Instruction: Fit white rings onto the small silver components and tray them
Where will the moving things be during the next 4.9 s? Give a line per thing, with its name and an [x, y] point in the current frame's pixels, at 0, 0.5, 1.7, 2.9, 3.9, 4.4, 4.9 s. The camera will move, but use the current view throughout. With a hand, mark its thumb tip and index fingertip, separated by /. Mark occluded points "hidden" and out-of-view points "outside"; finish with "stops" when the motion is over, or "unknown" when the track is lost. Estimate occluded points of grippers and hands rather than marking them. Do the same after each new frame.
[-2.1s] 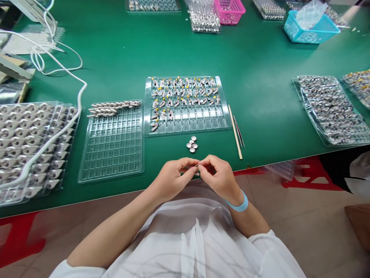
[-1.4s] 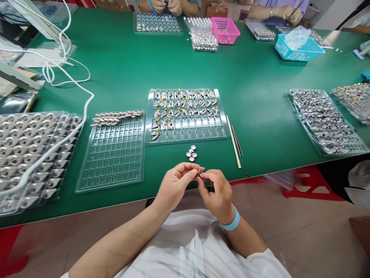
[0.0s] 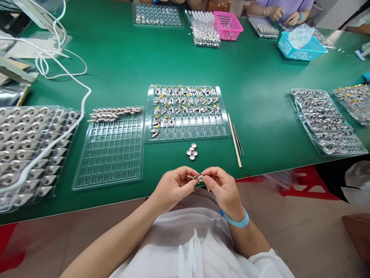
left hand: [199, 181]/[200, 178] [197, 180]/[201, 182] [199, 182]/[199, 187] [199, 177]/[196, 174] [196, 183]/[202, 180] [201, 176]/[198, 173] [201, 177]/[200, 174]
right hand: [205, 177]/[202, 176] [202, 180]/[198, 180] [202, 179]/[196, 179] [200, 185]/[196, 176] [206, 183]/[201, 174] stops

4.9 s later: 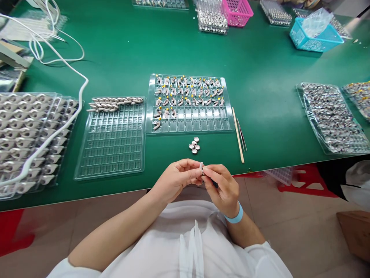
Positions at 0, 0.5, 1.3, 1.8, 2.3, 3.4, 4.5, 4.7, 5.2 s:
left hand: [203, 171]/[202, 168] [203, 170]/[201, 173] [203, 169]/[200, 173] [201, 172]/[199, 166] [197, 175]/[202, 172] [192, 178]/[202, 177] stops

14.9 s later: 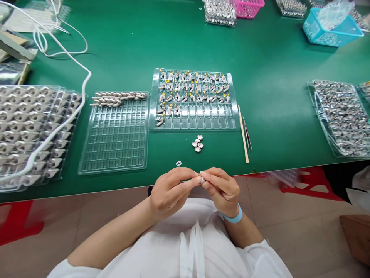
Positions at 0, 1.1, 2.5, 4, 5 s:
small silver component with white ring: [202, 180] [200, 173] [198, 172] [204, 179] [204, 180]
left hand: [192, 182]/[203, 182] [194, 177]/[201, 176] [192, 176]/[202, 174] [205, 180]/[204, 180] [204, 180]/[205, 178]
right hand: [205, 184]/[203, 175] [202, 178]/[198, 169] [201, 177]/[195, 171] [208, 185]/[204, 169] [206, 187]/[203, 171]

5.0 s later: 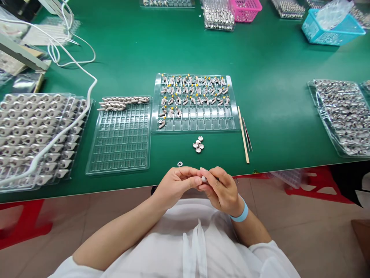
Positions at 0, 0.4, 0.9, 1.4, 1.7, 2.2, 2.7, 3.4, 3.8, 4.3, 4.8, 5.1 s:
small silver component with white ring: [204, 179] [205, 181] [204, 183] [203, 190] [203, 190] [203, 192] [198, 179] [193, 179] [198, 180] [200, 182] [200, 179] [201, 178]
left hand: [204, 179]/[205, 178] [205, 180]/[208, 180] [205, 183]/[205, 181] [205, 190]/[205, 191] [206, 192]/[208, 195] [206, 193]/[207, 195] [198, 179]/[198, 176] [196, 181]/[198, 180] [200, 182]/[202, 180] [200, 184]/[201, 186] [199, 180]/[202, 185] [200, 179]/[203, 180]
right hand: [206, 187]/[203, 170] [209, 187]/[204, 173] [206, 189]/[202, 175] [208, 192]/[199, 182] [209, 194]/[202, 182] [209, 198]/[203, 184] [201, 183]/[195, 169] [198, 186]/[191, 171] [203, 184]/[197, 172] [205, 186]/[198, 174] [204, 185]/[198, 169] [204, 183]/[199, 169]

